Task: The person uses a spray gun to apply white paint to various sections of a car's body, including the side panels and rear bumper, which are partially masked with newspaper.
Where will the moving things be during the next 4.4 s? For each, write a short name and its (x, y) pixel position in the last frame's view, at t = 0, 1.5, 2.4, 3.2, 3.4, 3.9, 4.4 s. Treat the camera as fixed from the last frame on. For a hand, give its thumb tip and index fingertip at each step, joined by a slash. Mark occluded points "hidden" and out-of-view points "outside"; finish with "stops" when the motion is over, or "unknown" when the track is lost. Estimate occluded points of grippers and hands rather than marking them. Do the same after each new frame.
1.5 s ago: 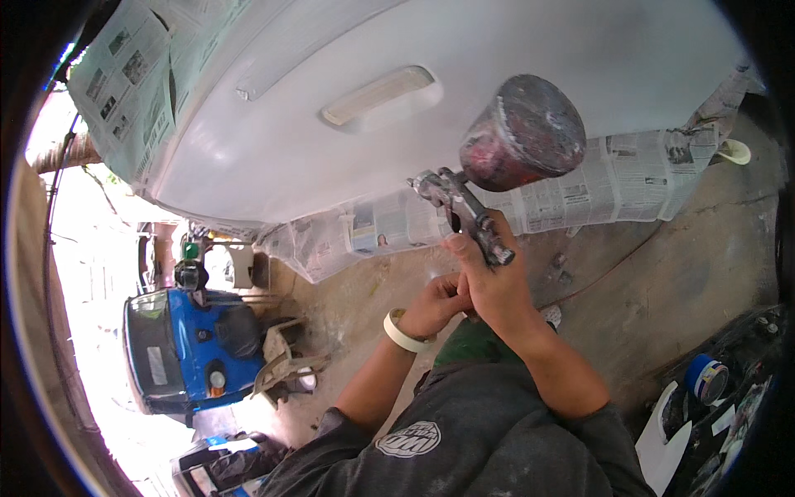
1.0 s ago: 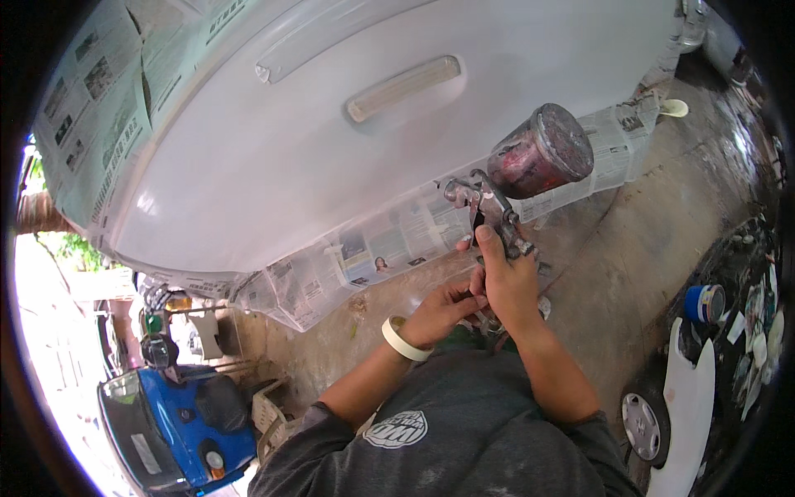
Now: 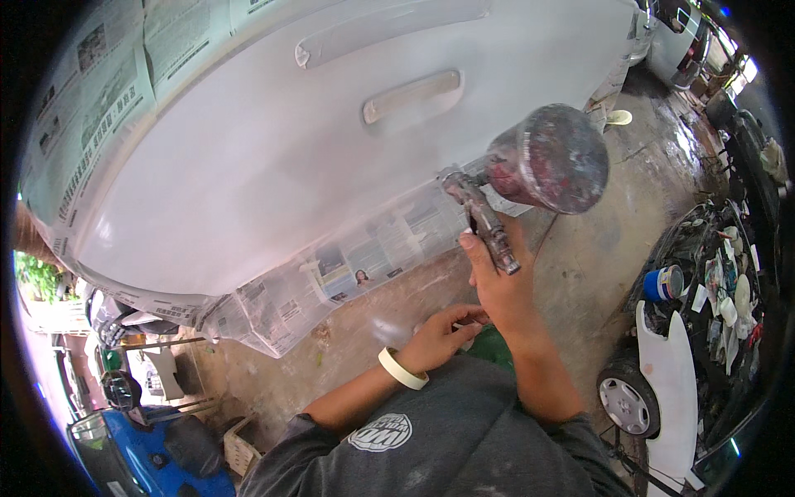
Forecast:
metal spray gun with paint cup: (503, 186) (564, 274) (653, 316) (669, 219) (663, 202) (648, 198) (617, 303)
red air hose: (547, 236) (510, 351) (612, 306) (645, 297) (651, 277) (644, 253) (625, 327)
left hand: (476, 329)/(485, 314) (505, 338)/(509, 333) (607, 366)/(606, 366) (646, 277)/(643, 277) (653, 263)/(647, 257) (658, 261)/(641, 260) (642, 329)/(626, 326)
right hand: (467, 241)/(482, 222) (531, 299)/(532, 285) (643, 334)/(633, 330) (665, 235)/(656, 234) (661, 219)/(651, 218) (643, 227)/(634, 226) (613, 333)/(598, 328)

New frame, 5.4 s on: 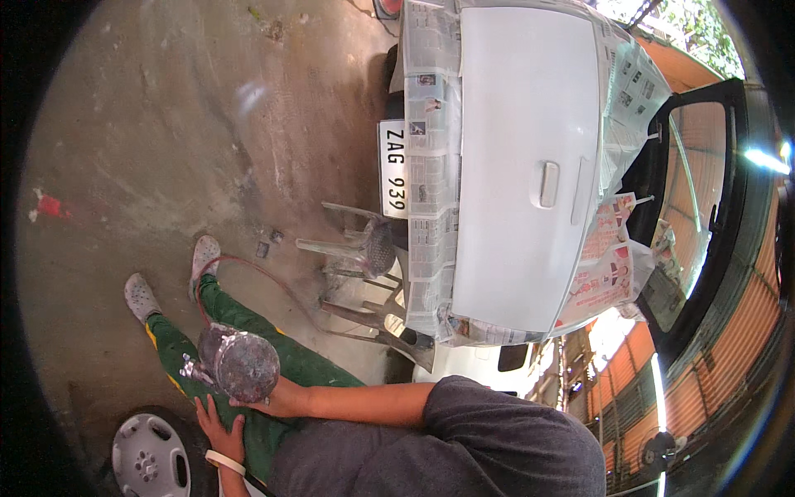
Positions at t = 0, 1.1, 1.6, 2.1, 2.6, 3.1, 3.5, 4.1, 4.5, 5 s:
metal spray gun with paint cup: (229, 363) (236, 325) (360, 290) (460, 338) (471, 349) (459, 353) (463, 367) (455, 346) (450, 335) (447, 339)
red air hose: (255, 266) (305, 282) (440, 388) (435, 405) (381, 380) (404, 388) (395, 389) (393, 367) (390, 358) (392, 349)
left hand: (239, 422)/(206, 396) (218, 416)/(192, 398) (292, 389)/(276, 310) (397, 373)/(422, 315) (402, 357)/(394, 355) (407, 358)/(398, 354) (414, 369)/(403, 369) (419, 348)/(411, 347) (412, 342)/(408, 341) (416, 340)/(412, 339)
right hand: (238, 408)/(226, 387) (229, 383)/(214, 341) (328, 362)/(320, 300) (450, 354)/(438, 333) (472, 354)/(459, 344) (463, 357)/(447, 348) (465, 367)/(454, 361) (451, 341)/(443, 339) (443, 332)/(436, 332) (438, 329)/(432, 332)

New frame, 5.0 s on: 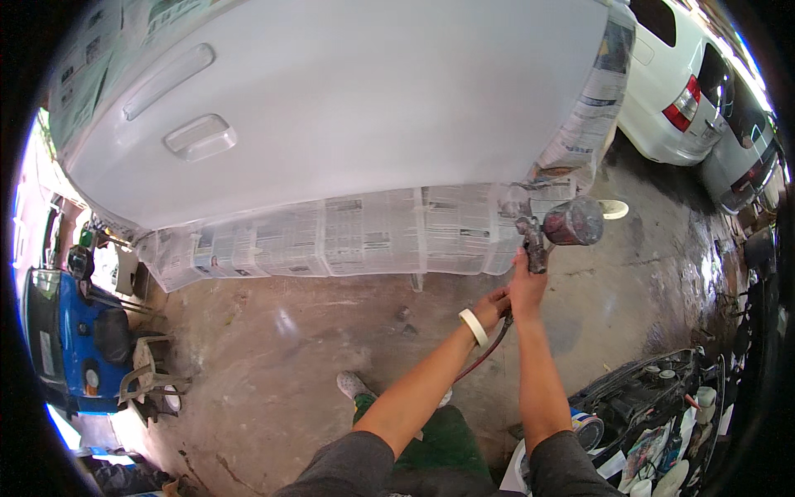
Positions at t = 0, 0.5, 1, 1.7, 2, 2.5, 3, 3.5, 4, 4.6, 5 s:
metal spray gun with paint cup: (548, 230) (344, 238) (383, 227) (567, 209) (380, 208) (506, 190) (499, 178) (448, 145) (607, 142) (556, 51) (701, 96)
red air hose: (489, 350) (363, 365) (389, 362) (479, 357) (391, 373) (455, 360) (446, 374) (436, 382) (503, 379) (501, 370) (574, 353)
left hand: (513, 294)/(517, 288) (356, 311)/(363, 301) (387, 307)/(396, 297) (394, 390)/(399, 381) (353, 391)/(357, 382) (326, 400)/(330, 396) (328, 407)/(328, 403) (327, 405)/(331, 399) (327, 400)/(330, 396) stops
right hand: (517, 251)/(522, 253) (320, 274)/(336, 262) (357, 263)/(372, 256) (535, 232)/(539, 236) (357, 253)/(375, 240) (470, 225)/(484, 215) (462, 218)/(474, 213) (409, 209)/(434, 195) (563, 179)/(568, 184) (502, 109)/(518, 113) (670, 110)/(665, 125)

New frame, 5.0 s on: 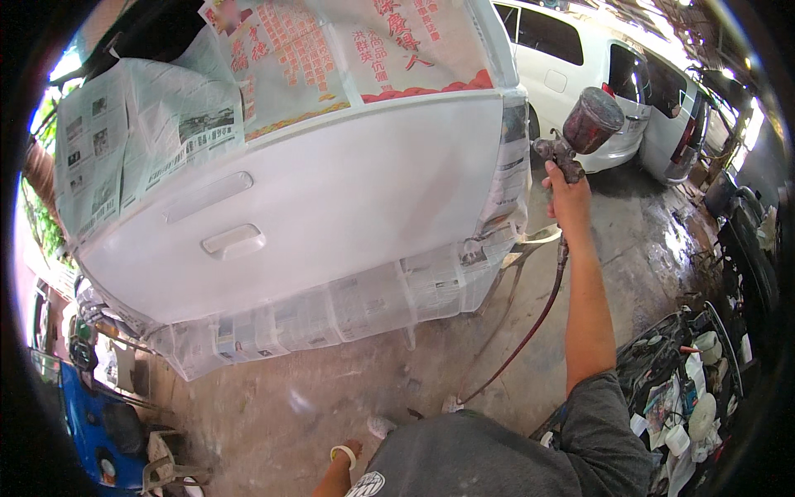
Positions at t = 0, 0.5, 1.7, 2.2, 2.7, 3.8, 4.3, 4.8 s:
metal spray gun with paint cup: (573, 140) (549, 115) (297, 217) (287, 271) (397, 264) (391, 290) (350, 305) (289, 332)
red air hose: (532, 331) (512, 320) (317, 403) (315, 408) (370, 411) (370, 418) (355, 412) (297, 415)
left hand: (356, 450)/(356, 449) (363, 461)/(363, 459) (305, 472)/(304, 469) (302, 474)/(302, 469) (319, 487)/(319, 480) (326, 484)/(327, 481) outside (278, 446)/(278, 441)
right hand: (549, 162)/(552, 170) (526, 138)/(527, 145) (280, 259)/(302, 255) (277, 309)/(292, 308) (366, 293)/(384, 289) (367, 317)/(379, 311) (336, 328)/(349, 320) (276, 354)/(288, 353)

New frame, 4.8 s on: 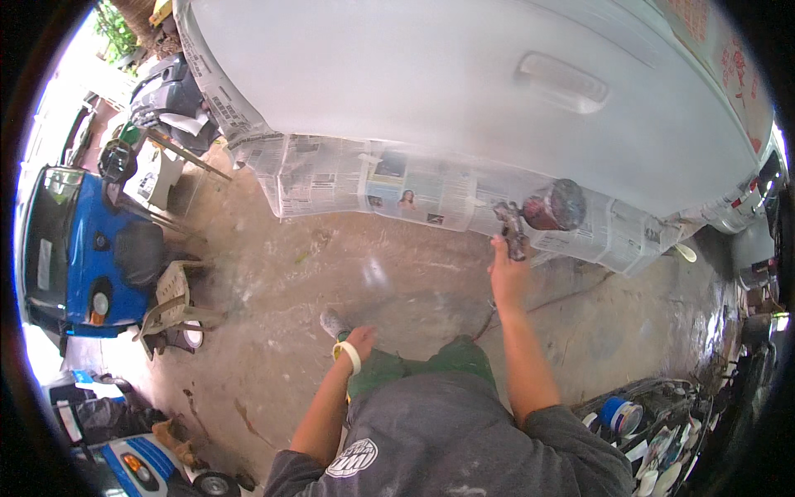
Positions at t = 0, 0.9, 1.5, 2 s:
metal spray gun with paint cup: (529, 217) (270, 165) (483, 205) (337, 145)
red air hose: (487, 322) (325, 264) (432, 312) (391, 302)
left hand: (374, 336)/(372, 327) (257, 346)/(258, 340) (422, 339)/(441, 316) (376, 322)/(383, 322)
right hand: (499, 237)/(503, 239) (248, 191)/(263, 187) (443, 215)/(458, 220) (310, 175)/(327, 175)

